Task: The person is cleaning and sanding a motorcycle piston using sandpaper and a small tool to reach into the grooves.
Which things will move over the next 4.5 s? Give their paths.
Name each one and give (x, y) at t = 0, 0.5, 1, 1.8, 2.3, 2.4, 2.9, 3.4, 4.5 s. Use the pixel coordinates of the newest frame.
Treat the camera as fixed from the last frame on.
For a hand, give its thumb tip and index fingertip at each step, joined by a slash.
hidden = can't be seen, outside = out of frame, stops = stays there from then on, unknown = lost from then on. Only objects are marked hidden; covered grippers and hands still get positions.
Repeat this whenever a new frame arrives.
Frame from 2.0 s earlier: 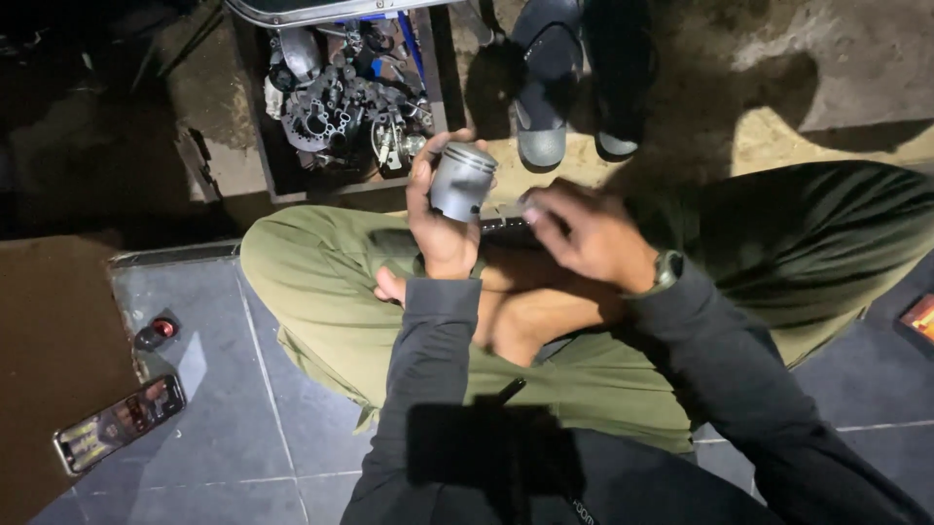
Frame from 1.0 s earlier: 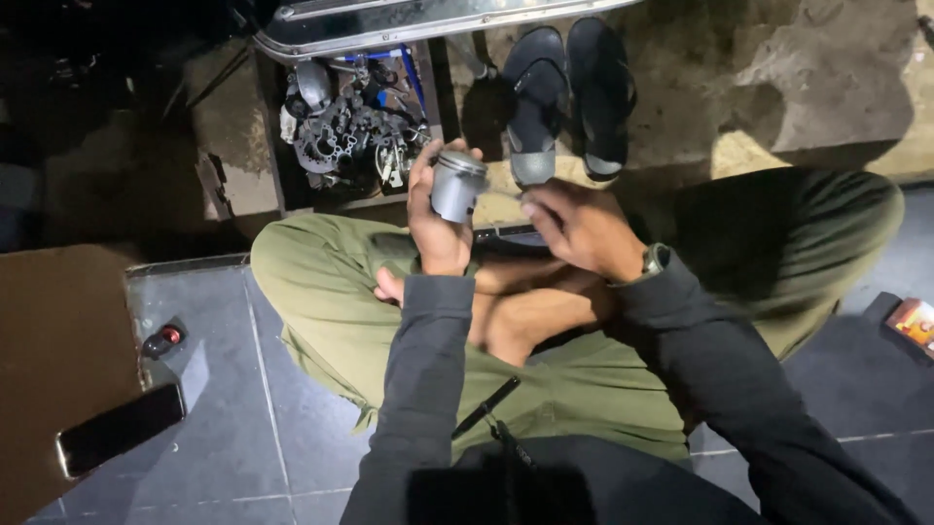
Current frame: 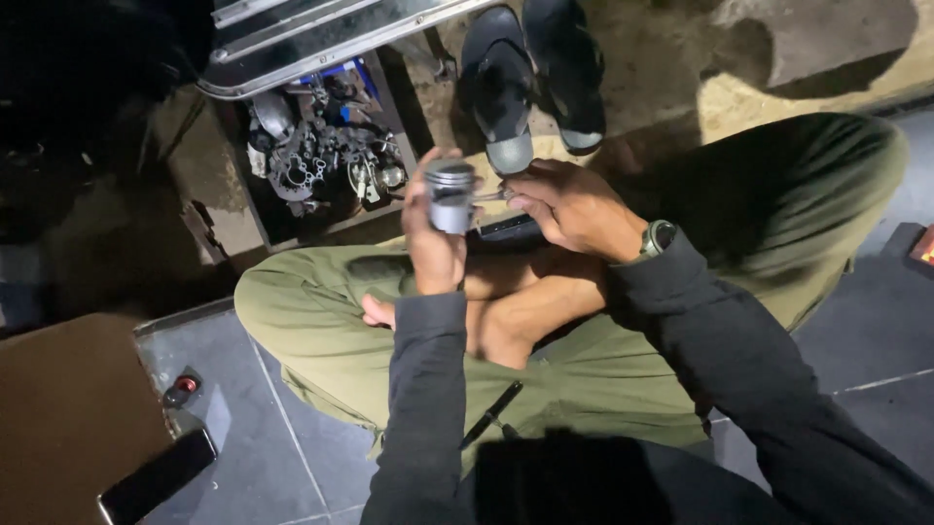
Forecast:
silver metal piston: (450, 195) (470, 187) (438, 189) (433, 186) (427, 183) (438, 183) (450, 185) stops
left hand: (415, 185)/(432, 148) (433, 176)/(448, 143) (407, 188)/(417, 148) (395, 183)/(413, 144) (391, 180)/(407, 144) (400, 180)/(415, 142) (411, 175)/(430, 140) stops
right hand: (516, 200)/(503, 191) (512, 188)/(502, 183) (518, 184)/(514, 184) (514, 179)/(514, 177) stops

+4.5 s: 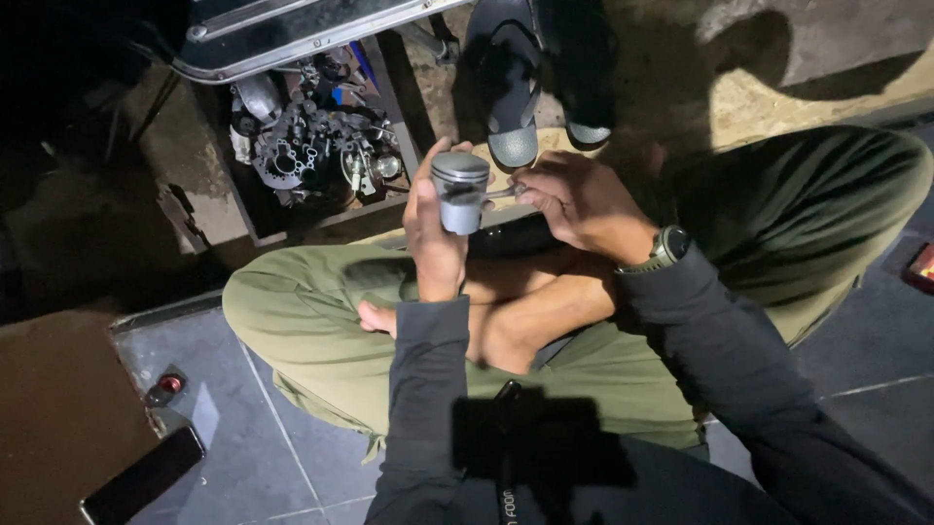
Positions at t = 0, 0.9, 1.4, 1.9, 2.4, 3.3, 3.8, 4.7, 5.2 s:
thin metal tool with sandpaper tip: (506, 191) (506, 187) (507, 188) (506, 194) (508, 187) (515, 172) (503, 180) (509, 173) (520, 190)
left hand: (417, 181)/(440, 141) (399, 181)/(429, 136) (404, 182)/(435, 138) (419, 182)/(442, 138) (404, 181)/(430, 138) (405, 180)/(429, 135) (410, 177)/(432, 136) (412, 183)/(428, 141) (422, 188)/(467, 148)
right hand: (522, 192)/(516, 188) (523, 191)/(521, 180) (523, 192)/(518, 181) (517, 196)/(510, 182) (526, 189)/(518, 176) (532, 182)/(527, 166) (528, 193)/(511, 172) (526, 180)/(521, 159) (539, 191)/(539, 177)

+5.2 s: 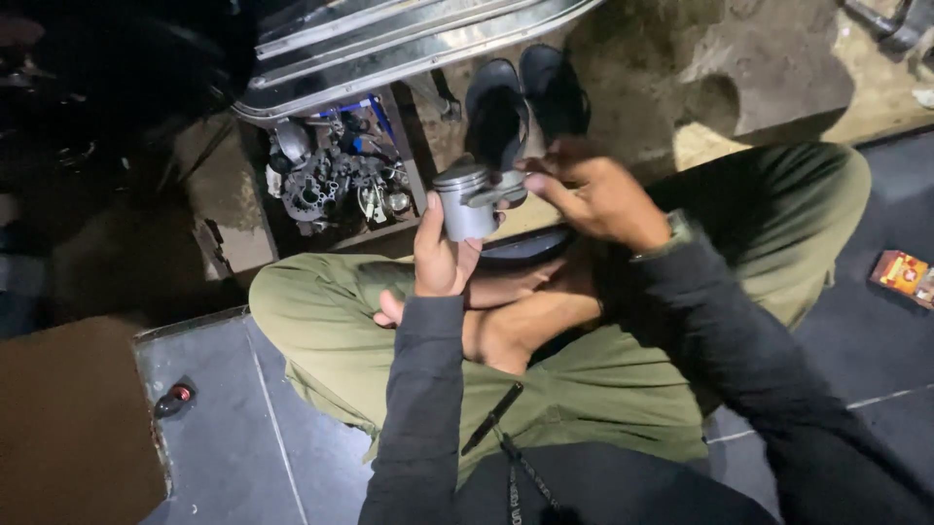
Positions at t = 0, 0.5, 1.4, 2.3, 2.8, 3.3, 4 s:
silver metal piston: (466, 203) (485, 179) (498, 150) (494, 160) (505, 167) (494, 155) (510, 161)
thin metal tool with sandpaper tip: (514, 188) (527, 151) (537, 126) (556, 131) (551, 129) (550, 109) (542, 135)
left hand: (428, 195)/(467, 166) (435, 169)/(490, 109) (462, 119)/(506, 110) (448, 130)/(498, 120) (460, 136)/(506, 124) (448, 125)/(494, 111) (467, 133)/(511, 118)
right hand: (530, 186)/(529, 180) (555, 129)/(593, 92) (548, 119)/(565, 119) (567, 134)/(579, 106) (552, 139)/(583, 144) (561, 111)/(547, 101) (559, 150)/(546, 133)

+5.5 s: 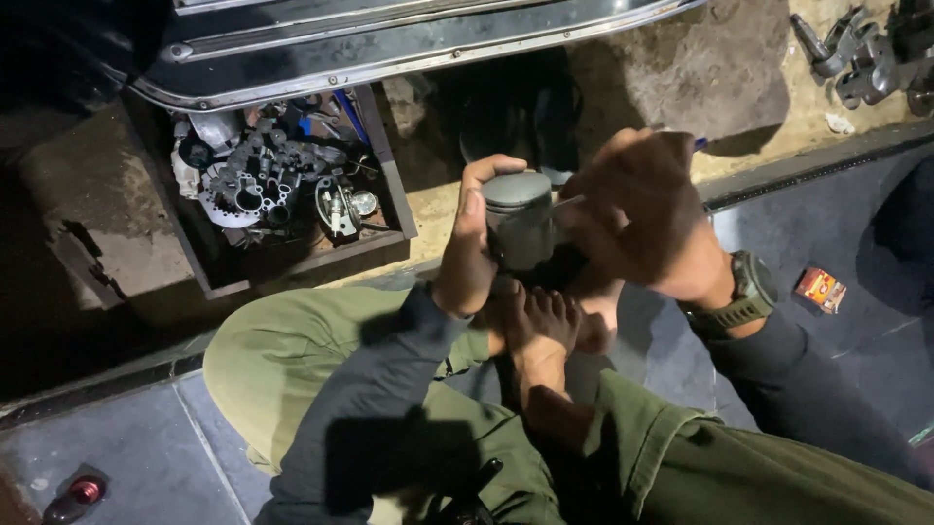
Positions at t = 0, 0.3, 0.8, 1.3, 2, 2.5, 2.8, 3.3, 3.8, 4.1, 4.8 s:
silver metal piston: (520, 219) (508, 208) (503, 202) (522, 215) (525, 222) (528, 221) (525, 219) (530, 220) (531, 219) (534, 220) (535, 204)
thin metal tool with sandpaper tip: (569, 203) (581, 175) (576, 191) (583, 193) (577, 189) (576, 197) (572, 195) (585, 181) (578, 194) (579, 195) (583, 189)
left hand: (472, 193)/(517, 166) (499, 209)/(509, 153) (546, 239)/(506, 154) (498, 202)/(526, 155) (481, 189)/(527, 165) (485, 190)/(525, 165) (494, 191)/(531, 161) (489, 191)/(525, 161) (498, 188)/(531, 162) (505, 191)/(536, 166) (541, 250)/(532, 156)
right hand: (562, 219)/(573, 215) (615, 186)/(610, 166) (596, 202)/(587, 189) (610, 197)/(606, 199) (580, 201)/(593, 181) (584, 206)/(591, 202) (583, 252)/(587, 199) (607, 191)/(610, 189) (608, 195)/(593, 203) (599, 205)/(592, 193) (611, 200)/(600, 195)

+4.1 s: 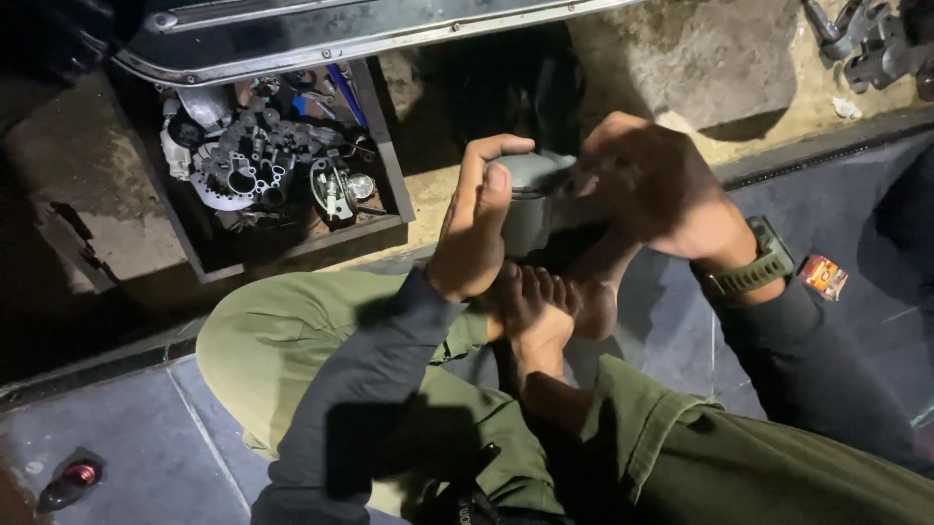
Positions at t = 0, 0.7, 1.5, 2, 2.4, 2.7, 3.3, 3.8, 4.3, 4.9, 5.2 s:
silver metal piston: (525, 201) (526, 185) (529, 181) (526, 170) (517, 158) (507, 149) (452, 124) (408, 119) (414, 128) (405, 127) (404, 136)
thin metal tool with sandpaper tip: (571, 175) (575, 168) (586, 160) (622, 142) (595, 169) (569, 163) (530, 124) (484, 162) (488, 160) (478, 148) (479, 142)
left hand: (494, 172)/(526, 146) (534, 232)/(521, 135) (539, 227)/(526, 134) (549, 213)/(506, 113) (543, 195)/(505, 116) (531, 185)/(482, 87) (491, 162)/(423, 63) (440, 147)/(392, 62) (449, 153)/(404, 79) (438, 151)/(396, 81) (432, 155)/(391, 79)
right hand: (592, 185)/(584, 172) (604, 179)/(592, 174) (613, 157)/(607, 143) (640, 144)/(642, 131) (601, 180)/(617, 155) (588, 172)/(611, 145) (543, 144)/(569, 124) (498, 182)/(476, 165) (494, 178)/(484, 154) (496, 168)/(478, 145) (503, 163)/(485, 138)

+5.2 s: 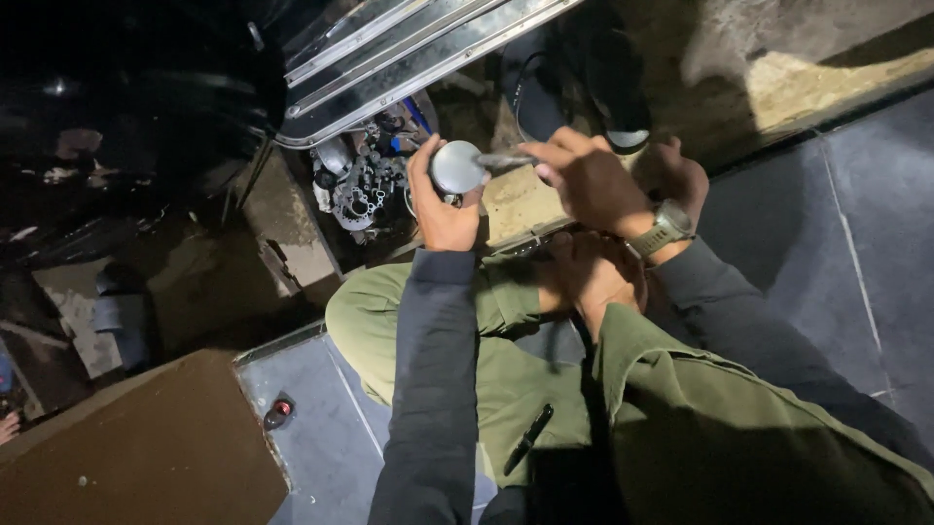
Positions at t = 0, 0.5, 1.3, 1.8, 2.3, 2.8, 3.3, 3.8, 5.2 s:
thin metal tool with sandpaper tip: (520, 159) (514, 158) (512, 161) (507, 175) (501, 180) (506, 168) (516, 160) (521, 152) (511, 167)
left hand: (486, 177)/(437, 137) (493, 173)/(448, 144) (491, 175)/(450, 149) (493, 175)/(452, 151) (492, 174)/(449, 151) (487, 178)/(448, 150) (487, 178)/(446, 150) (487, 172)/(446, 146) (499, 173)/(461, 142)
right hand: (542, 170)/(526, 153) (539, 166)/(524, 147) (541, 162)/(526, 146) (534, 178)/(510, 162) (527, 184)/(510, 167) (537, 172)/(518, 156) (564, 168)/(533, 149) (561, 157)/(538, 137) (547, 177)/(512, 158)

